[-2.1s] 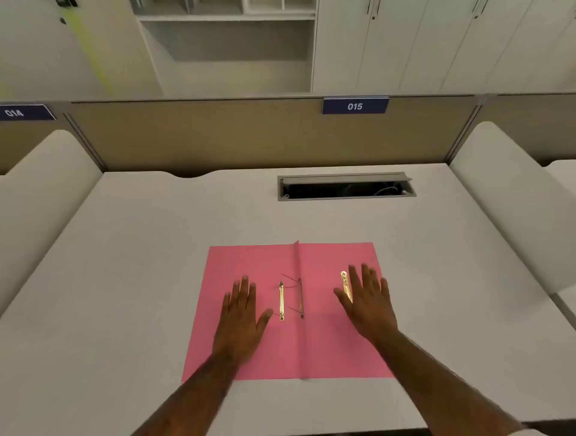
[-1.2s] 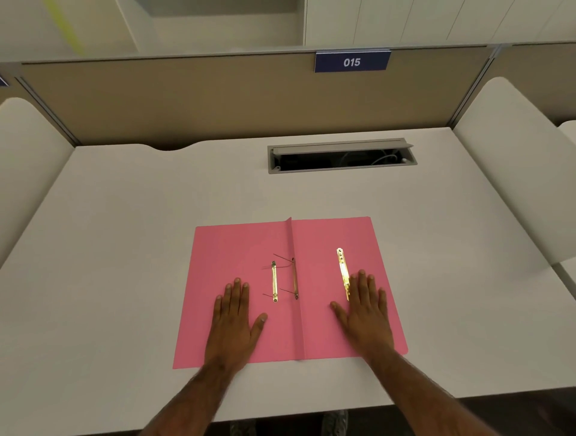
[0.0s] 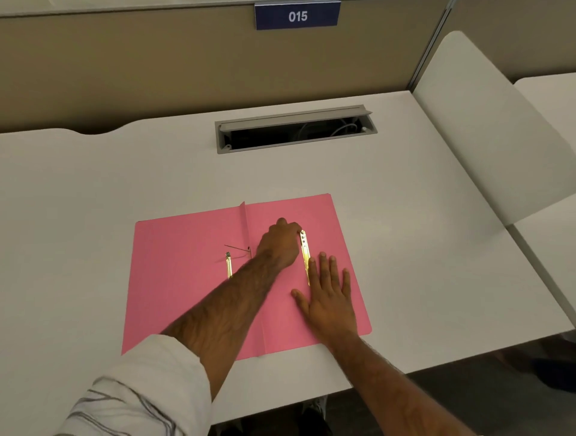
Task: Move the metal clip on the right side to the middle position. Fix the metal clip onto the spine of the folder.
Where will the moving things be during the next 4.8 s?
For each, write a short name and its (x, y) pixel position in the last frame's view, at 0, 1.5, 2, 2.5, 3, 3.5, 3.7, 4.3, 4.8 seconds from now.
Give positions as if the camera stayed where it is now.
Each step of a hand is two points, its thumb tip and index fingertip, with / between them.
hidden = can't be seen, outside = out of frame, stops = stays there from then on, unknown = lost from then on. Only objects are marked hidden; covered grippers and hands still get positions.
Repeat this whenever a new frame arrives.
gold metal clip strip: (307, 256) (224, 264) (218, 264) (228, 265) (226, 264) (230, 264) (234, 264) (245, 271) (250, 271)
left hand: (292, 239)/(297, 227) (235, 261)/(230, 261) (230, 255)/(222, 256) (238, 257)/(232, 256) (240, 255)/(230, 253) (246, 256)/(236, 255) (247, 257)/(237, 256) (251, 266)/(250, 268) (245, 267)/(249, 260)
right hand: (295, 290)/(316, 259) (226, 276)/(224, 273) (241, 250)/(240, 242) (242, 248)/(237, 243) (241, 284)/(237, 280) (249, 282)/(239, 275) (248, 276)/(242, 273) (252, 280)/(254, 277) (257, 278)/(256, 278)

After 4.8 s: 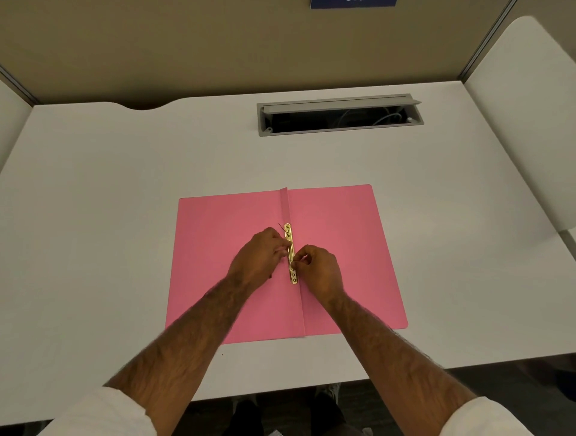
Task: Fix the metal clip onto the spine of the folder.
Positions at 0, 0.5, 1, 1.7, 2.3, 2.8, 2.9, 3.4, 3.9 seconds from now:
left hand: (285, 250)/(288, 243) (291, 272)/(288, 235) stops
right hand: (296, 261)/(294, 261) (299, 262)/(295, 263) (298, 273)/(292, 269) (297, 277)/(296, 278) (294, 297)/(296, 290) (303, 257)/(301, 255) (299, 242)/(296, 235) (297, 227)/(296, 229) (291, 225)/(289, 224)

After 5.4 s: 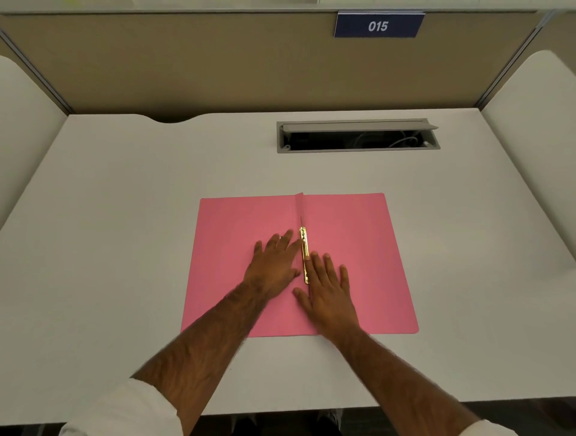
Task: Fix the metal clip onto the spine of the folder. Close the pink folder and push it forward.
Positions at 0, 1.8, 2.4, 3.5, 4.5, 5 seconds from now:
pink folder: (301, 261) (301, 261) (301, 261) (301, 261) (302, 245) (330, 244)
left hand: (300, 270)/(298, 238) (192, 237)/(185, 244) (207, 202)/(206, 190) (205, 193)/(203, 190) (177, 157)/(221, 176) unknown
right hand: (298, 287)/(309, 257) (297, 277)/(311, 247) (297, 277)/(311, 247) (297, 277)/(311, 246) (298, 260)/(311, 235) (297, 214)/(293, 196)

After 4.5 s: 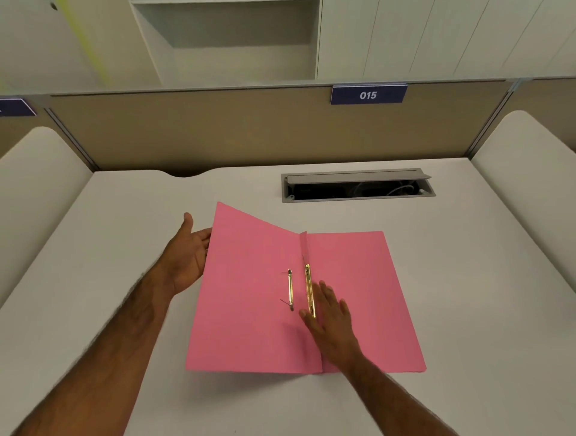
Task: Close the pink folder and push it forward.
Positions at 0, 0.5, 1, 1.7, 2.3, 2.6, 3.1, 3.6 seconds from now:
pink folder: (306, 298) (328, 295) (347, 292) (355, 299) (354, 284) (302, 249) (239, 218) (238, 204)
right hand: (303, 309)/(315, 282) (300, 267)/(296, 248) (412, 260)/(378, 250) (408, 334)/(410, 330) (383, 337)/(409, 314) (350, 297)/(354, 276) (279, 241)/(283, 227) (275, 224)/(277, 218)

